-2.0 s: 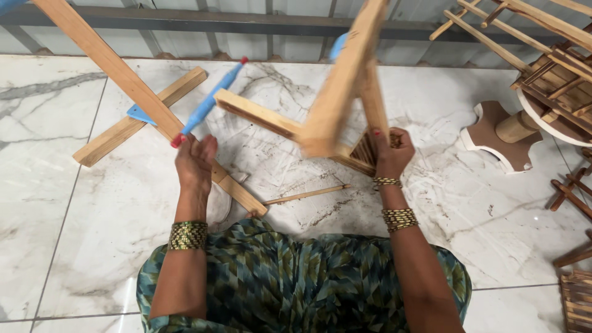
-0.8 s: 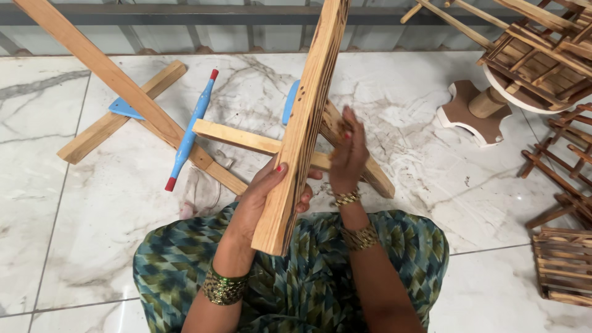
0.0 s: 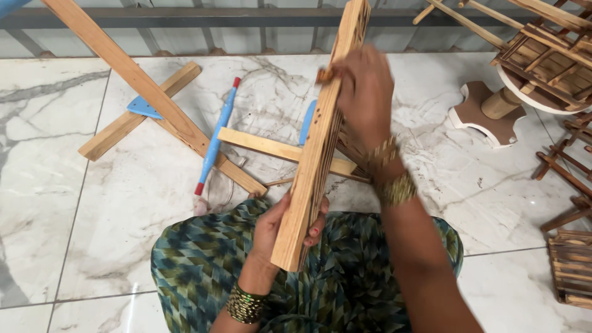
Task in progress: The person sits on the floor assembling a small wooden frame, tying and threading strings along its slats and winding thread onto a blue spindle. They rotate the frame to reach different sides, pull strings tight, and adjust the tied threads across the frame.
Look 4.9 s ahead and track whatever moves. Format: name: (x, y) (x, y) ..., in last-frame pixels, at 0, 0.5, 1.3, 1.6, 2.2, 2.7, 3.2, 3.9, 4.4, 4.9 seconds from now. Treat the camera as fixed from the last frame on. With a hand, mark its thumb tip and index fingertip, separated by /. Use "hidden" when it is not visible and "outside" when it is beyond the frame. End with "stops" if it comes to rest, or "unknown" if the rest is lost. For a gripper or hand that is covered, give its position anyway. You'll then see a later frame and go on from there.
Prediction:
wooden walker frame with dark grain and blue handle: (319, 139) (326, 138) (326, 130) (325, 137) (329, 125) (329, 124) (329, 123) (331, 129) stops
small orange patterned rag: (326, 75) (294, 205) (292, 214) (320, 103) (326, 199) (302, 214) (326, 192) hidden hidden hidden
left hand: (285, 193)/(319, 184) (283, 179)/(318, 190) (301, 163)/(322, 160) (305, 157)/(325, 154) (309, 135)/(331, 133) (308, 135)/(331, 134) (307, 145)/(328, 143) (310, 158)/(326, 147) (307, 164)/(322, 155) (306, 170)/(329, 168)
right hand: (347, 72)/(339, 67) (316, 211)/(300, 201) (319, 214)/(307, 211) (339, 100)/(331, 95) (339, 187)/(331, 184) (340, 205)/(344, 197) (328, 203)/(321, 188) (335, 176)/(327, 165) (348, 94)/(337, 86) (338, 158)/(325, 151)

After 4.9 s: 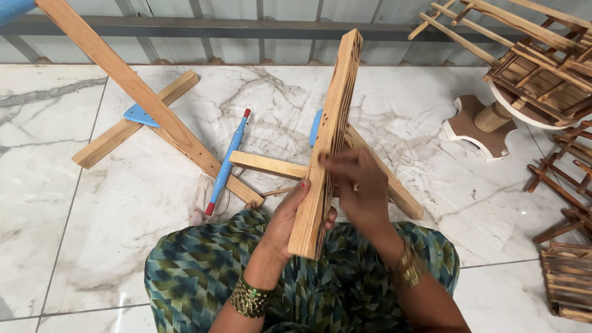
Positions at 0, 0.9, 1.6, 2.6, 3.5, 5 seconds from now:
wooden walker frame with dark grain and blue handle: (328, 141) (335, 151) (336, 149) (331, 129) (329, 147) (330, 152)
small orange patterned rag: hidden hidden (364, 48) hidden (347, 150) (355, 158)
left hand: (304, 181)/(327, 180) (307, 196)/(332, 194) (308, 194)/(332, 196) (270, 178)/(331, 186) (306, 182)/(328, 187) (308, 188)/(331, 193)
right hand: (336, 170)/(323, 162) (352, 75)/(340, 77) (370, 46)/(365, 38) (330, 172)/(319, 166) (357, 135)/(349, 132) (362, 154)/(365, 148)

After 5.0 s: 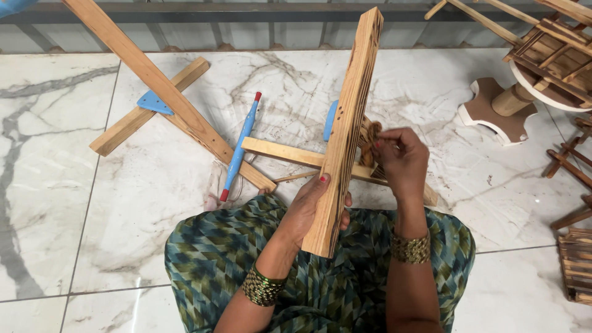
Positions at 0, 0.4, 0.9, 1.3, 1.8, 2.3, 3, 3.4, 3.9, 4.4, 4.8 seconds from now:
wooden walker frame with dark grain and blue handle: (344, 137) (344, 134) (342, 135) (344, 133) (341, 132) (340, 130) (342, 131) (342, 143) (347, 146) (340, 141) (350, 152)
small orange patterned rag: (369, 143) (364, 143) (379, 151) (361, 136) (359, 124) (361, 134) (365, 129) (362, 137) (380, 21) (344, 140) (371, 11)
left hand: (322, 173)/(345, 178) (323, 170)/(343, 175) (320, 169)/(340, 175) (320, 170)/(342, 174) (320, 169)/(340, 175) (318, 163)/(338, 171) (321, 166)/(340, 173) (336, 200)/(340, 185) (339, 212)/(342, 185) (339, 199)/(344, 182) (342, 223)/(342, 192)
right hand: (376, 139)/(379, 133) (375, 146)/(374, 143) (391, 140)/(399, 125) (364, 140)/(362, 135) (366, 113)/(361, 109) (374, 138)/(369, 134) (368, 129)/(370, 122) (368, 136)/(366, 132) (389, 18)/(384, 11) (356, 144)/(345, 141) (377, 13)/(372, 4)

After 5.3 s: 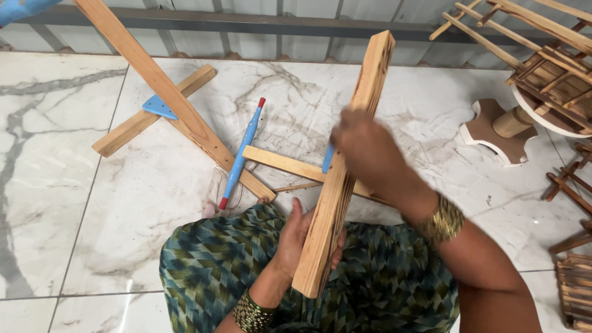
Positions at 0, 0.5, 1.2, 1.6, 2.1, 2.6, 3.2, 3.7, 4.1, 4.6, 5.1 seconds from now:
wooden walker frame with dark grain and blue handle: (340, 176) (343, 157) (343, 159) (344, 161) (346, 175) (377, 157) (325, 123) (326, 132) (339, 139) (333, 131) (332, 131)
small orange patterned rag: (337, 134) (344, 133) (354, 131) (345, 179) (399, 44) outside (401, 68) (362, 110) (351, 112) (336, 149) (299, 158)
left hand: (293, 198)/(344, 207) (309, 193)/(338, 202) (314, 195)/(322, 195) (315, 205)/(324, 200) (323, 235)/(326, 216) (336, 256)/(335, 216) (265, 173)/(262, 151) (333, 150)/(321, 102) (332, 130)/(337, 124) (320, 117)/(321, 134) (316, 111)/(325, 130)
right hand: (345, 145)/(341, 144) (333, 254)/(322, 250) (364, 127)/(368, 144) (358, 179)/(354, 177) (395, 50)/(385, 44) (489, 18)/outside (414, 67)/(383, 63) (377, 107)/(363, 100) (361, 118)/(357, 112) (346, 155)/(346, 154) (294, 162)/(295, 162)

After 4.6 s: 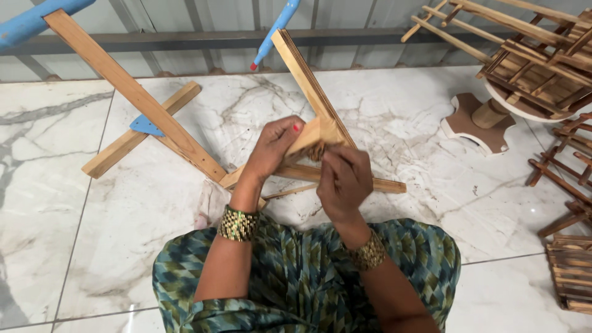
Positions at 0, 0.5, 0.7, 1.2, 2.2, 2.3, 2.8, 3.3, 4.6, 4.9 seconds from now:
small orange patterned rag: (317, 151) (284, 163) (318, 137) (316, 140) hidden hidden hidden (359, 164) (370, 171) (323, 165)
left hand: (300, 121)/(303, 138) (296, 117)/(306, 134) (295, 116)/(307, 134) (296, 118)/(302, 133) (300, 121)/(298, 135) (300, 120)/(297, 135) (300, 125)/(299, 137) (302, 135)/(304, 144) (301, 131)/(301, 142) (302, 126)/(300, 139)
right hand: (327, 156)/(327, 155) (280, 168)/(281, 167) (321, 146)/(320, 148) (328, 145)/(325, 145) (317, 170)/(309, 165) (343, 175)/(339, 172) (286, 148)/(288, 143) (363, 162)/(360, 160) (366, 172)/(370, 170) (325, 170)/(323, 165)

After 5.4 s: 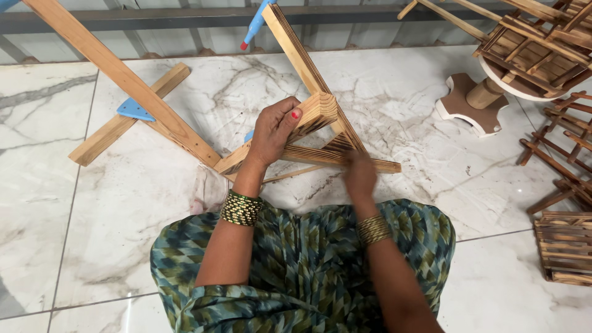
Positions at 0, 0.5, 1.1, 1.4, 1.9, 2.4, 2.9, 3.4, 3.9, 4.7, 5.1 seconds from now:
wooden walker frame with dark grain and blue handle: (313, 114) (311, 115) (313, 119) (312, 124) (313, 129) (310, 123) (309, 125) (310, 120) (299, 122) (303, 113) (316, 124)
small orange patterned rag: hidden hidden (317, 147) (318, 148) (318, 149) (336, 105) (280, 158) (303, 135) (321, 111) (323, 95) (332, 109)
left hand: (300, 110)/(298, 122) (299, 109)/(297, 121) (300, 113)/(301, 124) (300, 119)/(301, 128) (302, 123)/(302, 132) (301, 114)/(300, 125) (293, 107)/(302, 126) (289, 103)/(303, 122) (287, 102)/(300, 120) (286, 96)/(298, 110) (319, 85)/(336, 97)
right hand: (351, 163)/(347, 156) (285, 154)/(282, 147) (321, 154)/(320, 148) (275, 128)/(286, 115) (323, 153)/(319, 150) (331, 119)/(334, 110) (278, 161)/(278, 159) (296, 143)/(297, 144) (330, 124)/(323, 112) (335, 95)/(325, 85) (343, 103)/(336, 94)

